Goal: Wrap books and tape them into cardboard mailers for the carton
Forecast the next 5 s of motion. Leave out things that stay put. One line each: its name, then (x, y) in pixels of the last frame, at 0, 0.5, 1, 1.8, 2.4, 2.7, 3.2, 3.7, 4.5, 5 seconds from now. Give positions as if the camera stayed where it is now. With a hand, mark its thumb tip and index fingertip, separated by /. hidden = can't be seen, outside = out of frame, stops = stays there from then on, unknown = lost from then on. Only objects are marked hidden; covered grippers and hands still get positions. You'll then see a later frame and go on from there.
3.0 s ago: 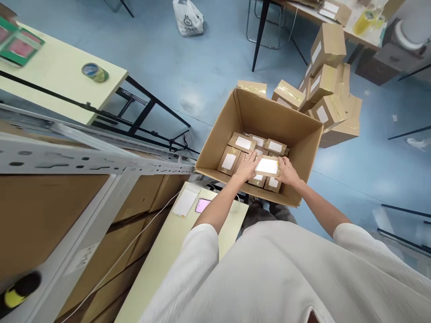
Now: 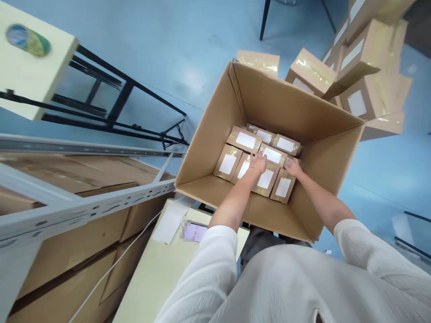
left hand: (264, 166)/(266, 156) (269, 185)/(271, 171) (281, 211)/(280, 195) (230, 315)/(218, 296) outside outside outside outside outside outside
right hand: (285, 167)/(286, 159) (298, 184)/(295, 179) (306, 199)/(301, 194) (242, 278)/(235, 271) outside outside outside outside outside outside

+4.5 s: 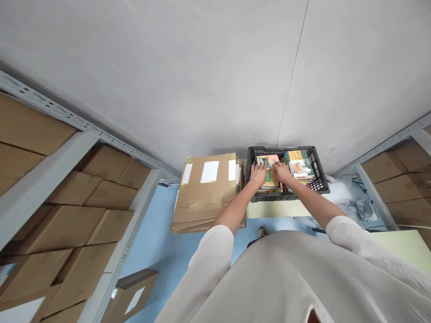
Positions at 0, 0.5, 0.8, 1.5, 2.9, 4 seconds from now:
small pink book: (267, 162) (267, 166) (268, 166) (296, 162) (415, 261) (399, 260)
left hand: (264, 173)/(268, 167) (261, 174)/(264, 169) (260, 172)/(262, 172) (288, 167)/(291, 166) (404, 247)/(401, 250) (384, 248)/(388, 250)
right hand: (275, 171)/(271, 166) (277, 172)/(274, 166) (278, 173)/(275, 171) (308, 170)/(304, 166) (424, 282)/(413, 275) (392, 267)/(386, 260)

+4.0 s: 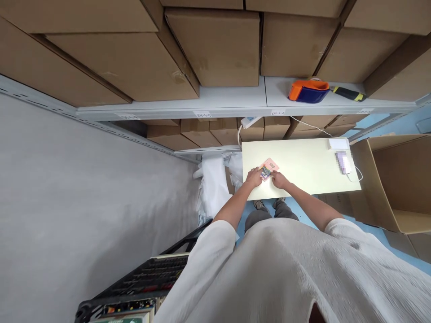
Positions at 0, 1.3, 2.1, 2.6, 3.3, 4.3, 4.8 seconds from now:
small pink book: (269, 169) (267, 169) (263, 167) (264, 167) (269, 166) (260, 165) (253, 157)
left hand: (260, 177)/(263, 171) (267, 186)/(269, 175) (261, 173)/(260, 166) (260, 184)/(261, 176) (265, 177)/(267, 171) (260, 185)/(264, 178) (253, 178)/(255, 167)

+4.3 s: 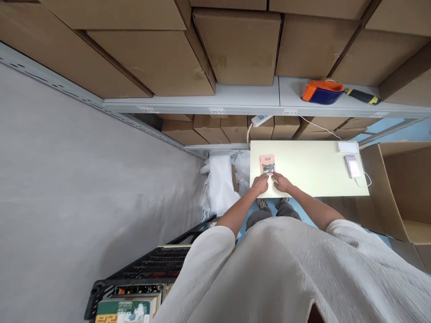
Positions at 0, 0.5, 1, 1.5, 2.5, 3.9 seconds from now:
small pink book: (267, 164) (260, 155) (258, 151) stops
orange and blue tape dispenser: (323, 92) (323, 92) (323, 92) (323, 92) (326, 127) (346, 173)
left hand: (267, 183)/(270, 177) (260, 177)/(262, 166) (257, 173)/(260, 162) (264, 172)/(266, 162) (294, 173)/(294, 167) (299, 179)/(299, 173)
right hand: (275, 184)/(270, 178) (269, 177)/(263, 170) (265, 173)/(260, 166) (291, 145)/(287, 139) (329, 139)/(328, 134) (328, 170)/(329, 166)

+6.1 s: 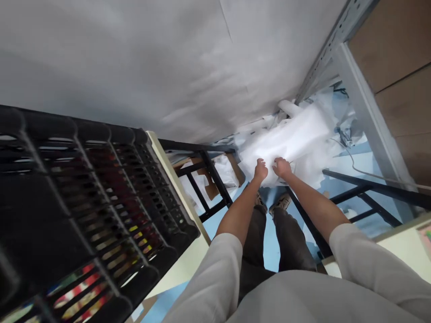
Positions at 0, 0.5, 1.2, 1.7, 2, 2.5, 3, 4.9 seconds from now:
small pink book: (426, 239) (426, 239) (426, 239) (426, 239) (426, 239) (426, 239) (426, 239) (430, 230)
thin white foam wrapping sheet: (273, 154) (270, 153) (269, 153) (273, 162) (290, 160) (349, 222) (351, 248) (339, 246)
left hand: (265, 169)/(264, 160) (263, 167)/(263, 160) (262, 166)/(260, 160) (270, 165)/(274, 159) (288, 166)/(295, 156) (354, 240)/(371, 228) (358, 278)/(361, 260) (385, 241)/(391, 226)
right hand: (274, 166)/(274, 163) (273, 164)/(273, 161) (269, 166)/(270, 161) (281, 163)/(279, 161) (312, 164)/(318, 166) outside outside (412, 245)/(406, 242)

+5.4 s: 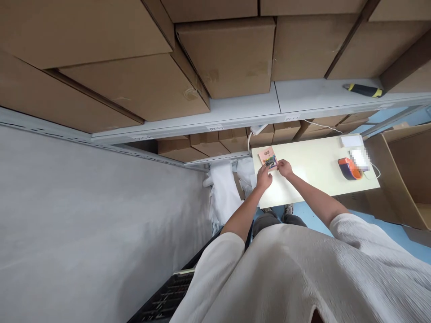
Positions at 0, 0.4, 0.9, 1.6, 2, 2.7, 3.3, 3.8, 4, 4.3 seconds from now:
small pink book: (268, 159) (285, 176) (288, 180) (287, 179) (286, 180) (287, 179) (303, 177) (291, 181) stops
thin white foam wrapping sheet: (279, 187) (279, 187) (279, 187) (280, 182) (281, 180) (281, 181) (296, 178) (286, 181) stops
left hand: (269, 175)/(270, 165) (283, 185)/(284, 176) (289, 192)/(288, 182) (295, 195)/(297, 183) (286, 191)/(285, 178) (288, 193)/(289, 182) (303, 184)/(303, 181) (286, 185)/(287, 184) (284, 185)/(283, 182) unknown
right hand: (277, 165)/(277, 164) (292, 182)/(293, 182) (304, 186)/(302, 182) unknown

